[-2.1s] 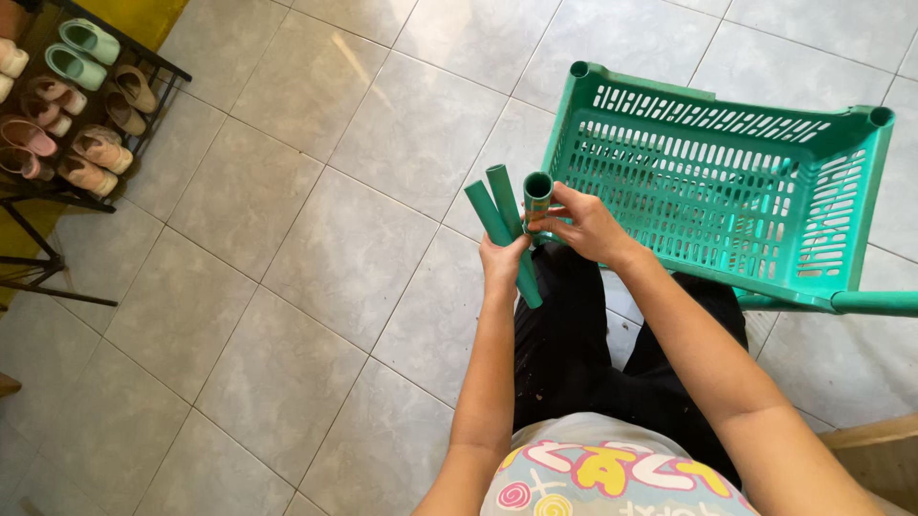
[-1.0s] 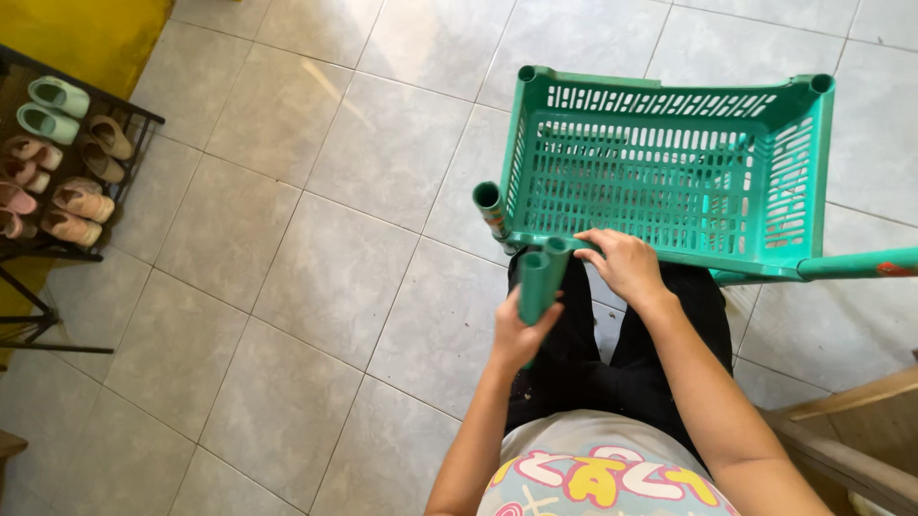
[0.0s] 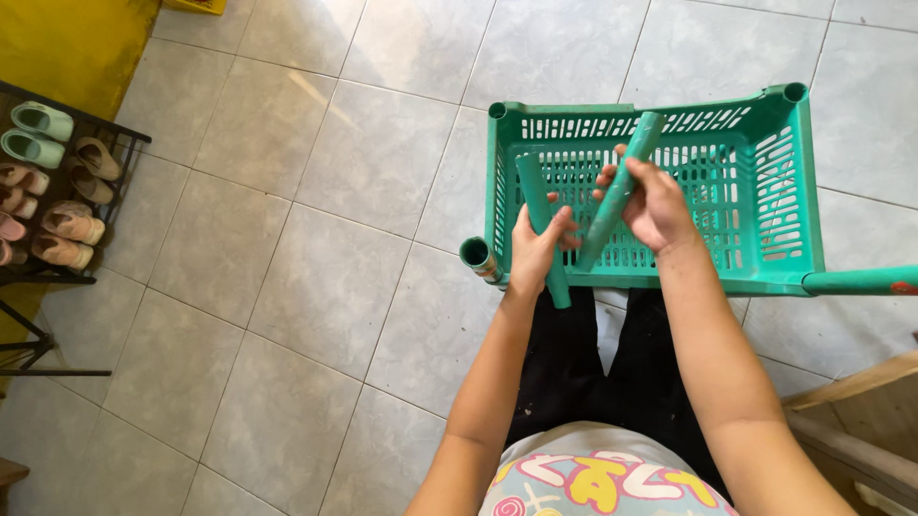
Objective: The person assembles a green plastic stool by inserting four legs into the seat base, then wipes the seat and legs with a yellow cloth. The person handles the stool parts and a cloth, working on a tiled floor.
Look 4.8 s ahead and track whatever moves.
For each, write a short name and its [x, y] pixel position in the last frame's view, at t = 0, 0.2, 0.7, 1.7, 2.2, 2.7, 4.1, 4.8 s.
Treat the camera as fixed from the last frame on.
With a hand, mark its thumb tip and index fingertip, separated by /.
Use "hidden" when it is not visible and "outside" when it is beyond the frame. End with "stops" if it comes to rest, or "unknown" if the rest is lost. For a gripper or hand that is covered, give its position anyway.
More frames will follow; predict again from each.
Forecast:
green slotted plastic basket base: [650, 196] [650, 196] [663, 188] [703, 190] [701, 195] [710, 199] [674, 198] [657, 175]
plain green tube leg: [618, 191] [623, 159] [560, 100] [694, 189] [571, 126] [518, 137] [482, 48] [482, 48]
plain green tube leg: [542, 229] [547, 235] [533, 214] [545, 292] [525, 236] [529, 238] [434, 239] [602, 229]
left hand: [569, 212]/[558, 197] [557, 215]/[548, 210] [545, 199]/[536, 190] [567, 280]/[559, 277] [546, 216]/[529, 203] [544, 218]/[541, 221] [440, 221]/[449, 229] [629, 238]/[599, 248]
right hand: [634, 163]/[620, 154] [639, 130]/[631, 130] [557, 102]/[573, 78] [712, 189]/[733, 165] [568, 131]/[585, 95] [517, 153]/[524, 129] [650, 291]/[661, 258] [787, 290]/[787, 288]

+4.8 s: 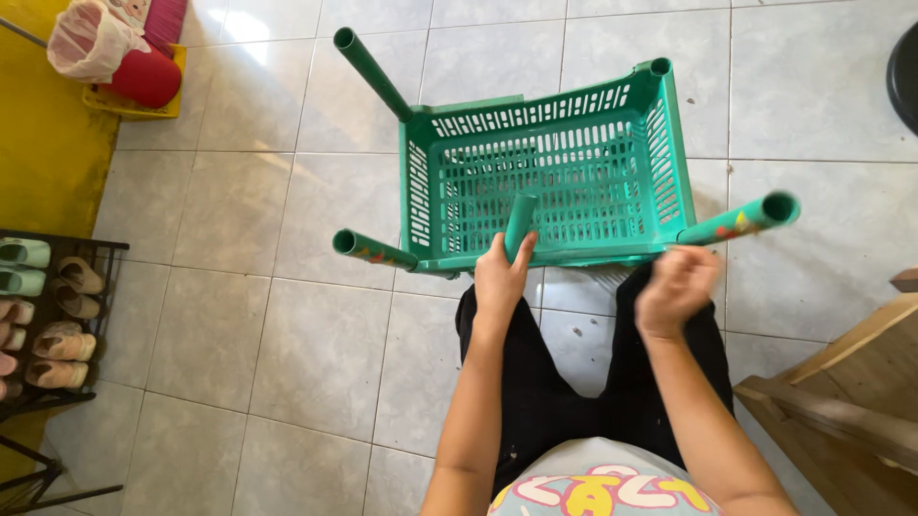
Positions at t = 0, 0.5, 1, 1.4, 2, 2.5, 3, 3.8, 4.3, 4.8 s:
green slotted plastic basket base: [542, 175] [500, 235] [496, 234] [497, 229] [507, 219] [507, 221] [503, 226] [516, 213] [566, 178] [563, 182]
green tube leg with stickers: [737, 222] [701, 284] [738, 260] [738, 260] [738, 260] [738, 260] [738, 260] [738, 260] [794, 210] [806, 208]
plain green tube leg: [518, 232] [603, 233] [707, 157] [759, 96] [755, 33] [745, 28] outside [759, 10] stops
left hand: [533, 234]/[516, 250] [551, 225]/[558, 242] [579, 221]/[588, 216] [631, 254]/[610, 219] [647, 236]/[620, 203] [629, 150]/[609, 131] [656, 114]/[645, 91] [557, 283]/[543, 269] [619, 257]/[612, 243] [622, 259]/[612, 239]
right hand: [678, 249]/[679, 247] [648, 250]/[643, 261] [622, 196]/[618, 184] [664, 129]/[672, 113] [630, 92]/[662, 77] [621, 108]/[652, 100] [634, 132]/[645, 114] [627, 175]/[644, 155] [762, 211]/[748, 210] [798, 204]/[737, 206]

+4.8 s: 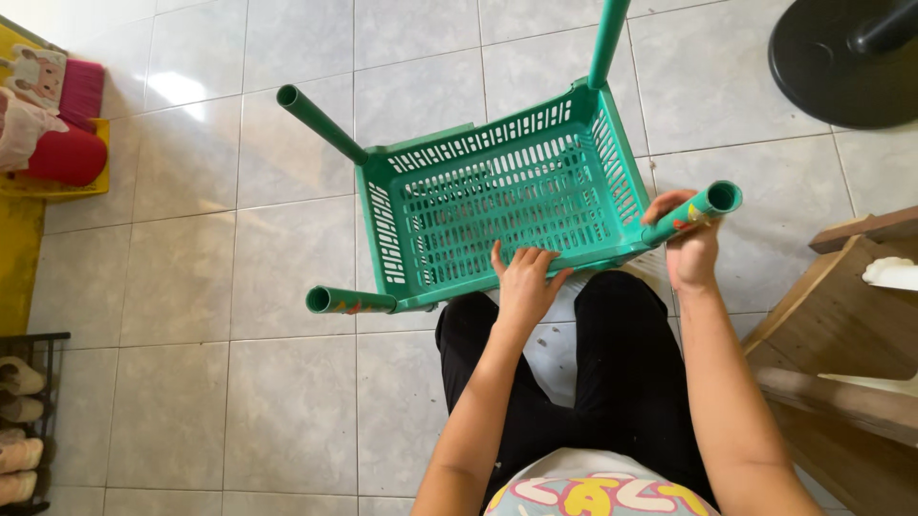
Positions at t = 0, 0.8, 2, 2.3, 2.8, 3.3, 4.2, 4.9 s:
green slotted plastic basket base: [499, 205] [537, 201] [530, 154] hidden hidden hidden hidden hidden
green tube leg with stickers: [691, 214] [782, 201] hidden hidden hidden hidden hidden hidden
left hand: [569, 269]/[557, 251] [654, 244]/[645, 214] [606, 259]/[602, 238] [611, 249]/[606, 216] [662, 315]/[656, 220] outside outside [836, 369]/[861, 289]
right hand: [713, 198]/[663, 206] [649, 200]/[663, 198] [655, 250]/[704, 228] [632, 264]/[659, 245] [685, 300]/[739, 233] outside outside outside

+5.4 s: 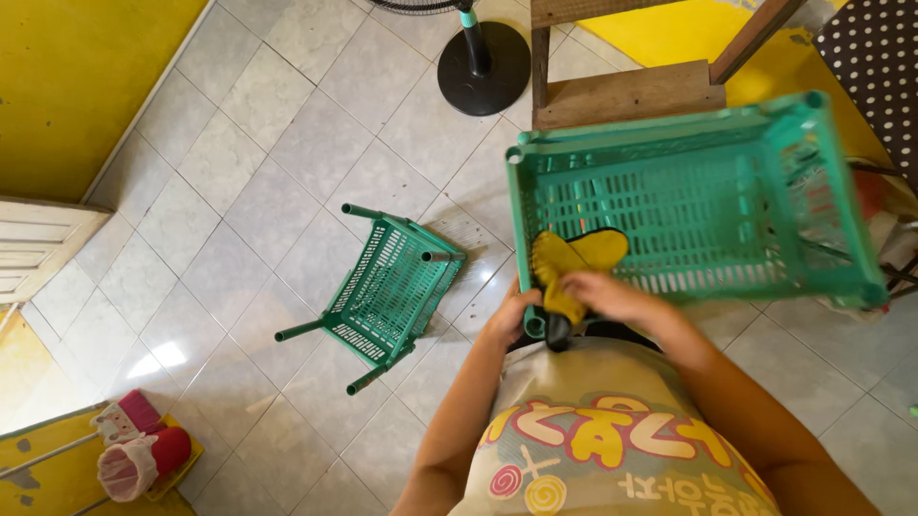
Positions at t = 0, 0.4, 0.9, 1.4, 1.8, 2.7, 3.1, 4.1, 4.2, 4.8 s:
green slotted plastic basket: [681, 215] [723, 219] [708, 205] [724, 219] [711, 194] [667, 163] [643, 175] [633, 209] [633, 205] [613, 187]
yellow cloth with gray back: [574, 272] [600, 202] [597, 204] [549, 195] [604, 200] [631, 227] [690, 213] [631, 268] [593, 266] [702, 250]
left hand: [543, 301]/[544, 266] [550, 290]/[541, 238] [546, 287]/[534, 238] [560, 292]/[545, 249] [540, 284]/[528, 227] [521, 271]/[504, 214] [504, 276]/[490, 216] [500, 272]/[491, 202] [501, 268]/[494, 197] [482, 250]/[480, 179]
right hand: [569, 292]/[558, 286] [563, 248]/[564, 217] [567, 236]/[560, 214] [543, 188]/[552, 171] [566, 243]/[562, 221] [575, 265]/[570, 247] [635, 241]/[637, 230] [614, 277]/[604, 262] [615, 272]/[605, 261] [701, 243]/[732, 236]

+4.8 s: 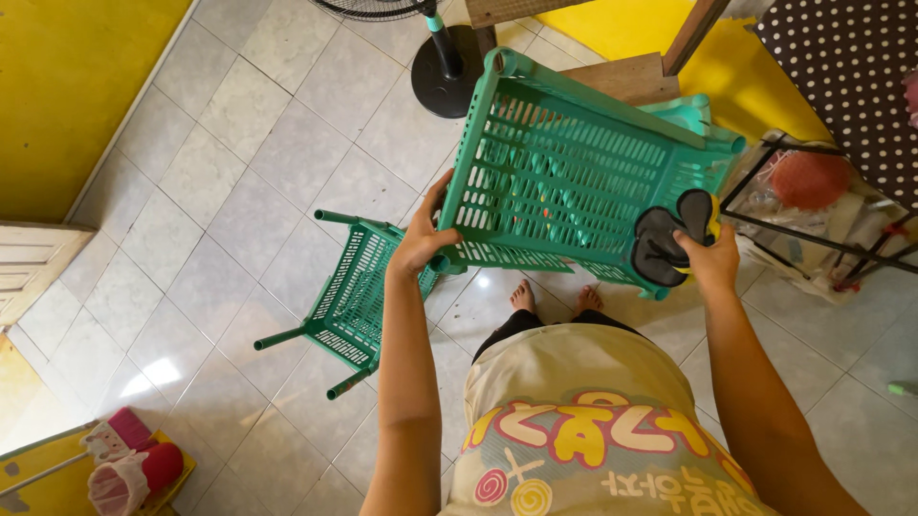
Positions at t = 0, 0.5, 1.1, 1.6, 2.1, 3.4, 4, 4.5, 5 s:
green slotted plastic basket: [585, 179] [571, 159] [507, 147] [587, 143] [577, 165] [581, 130] [599, 125] [616, 113] [616, 139]
yellow cloth with gray back: [674, 236] [659, 248] [620, 245] [534, 237] [554, 255] [561, 236] [581, 230] [558, 230] [521, 243]
left hand: [457, 239]/[454, 171] [467, 240]/[468, 250] [467, 241]/[475, 220] [504, 244]/[498, 217] [515, 249]/[502, 222] [492, 217]/[489, 183] [503, 208]/[502, 171] [492, 250]/[456, 209] [485, 230]/[484, 209]
right hand: [676, 232]/[705, 224] [665, 243]/[672, 232] [611, 246]/[625, 202] [507, 258]/[508, 246] [539, 287]/[539, 277] [575, 267]/[559, 251] [586, 263]/[590, 247] [561, 269]/[561, 247] [509, 288]/[522, 254]

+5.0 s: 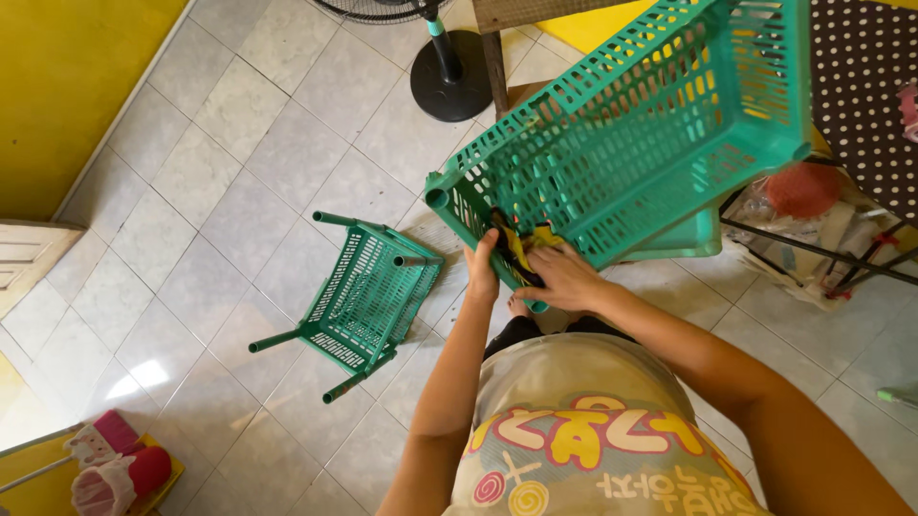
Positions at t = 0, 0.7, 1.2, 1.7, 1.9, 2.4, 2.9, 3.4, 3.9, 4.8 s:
green slotted plastic basket: [631, 143] [664, 162] [654, 158] [647, 153] [662, 172] [622, 208] [618, 241] [614, 228] [629, 202] [635, 211]
yellow cloth with gray back: [528, 247] [595, 233] [674, 195] [619, 169] [551, 200] [602, 226] [632, 236] [684, 193] [536, 221] [644, 189]
left hand: [492, 233]/[491, 211] [493, 234]/[502, 210] [479, 235]/[487, 211] [481, 235]/[497, 223] [489, 237]/[500, 224] [459, 234]/[476, 222] [466, 239]/[478, 231] [460, 234]/[477, 229] [465, 229]/[475, 214] [476, 229]/[489, 216]
right hand: [515, 294]/[529, 258] [556, 286]/[568, 277] [617, 228]/[627, 221] [571, 192]/[583, 157] [521, 240]/[501, 210] [565, 263]/[548, 234] [579, 264]/[573, 235] [648, 225]/[668, 181] [547, 261]/[526, 232] [626, 214]/[627, 174]

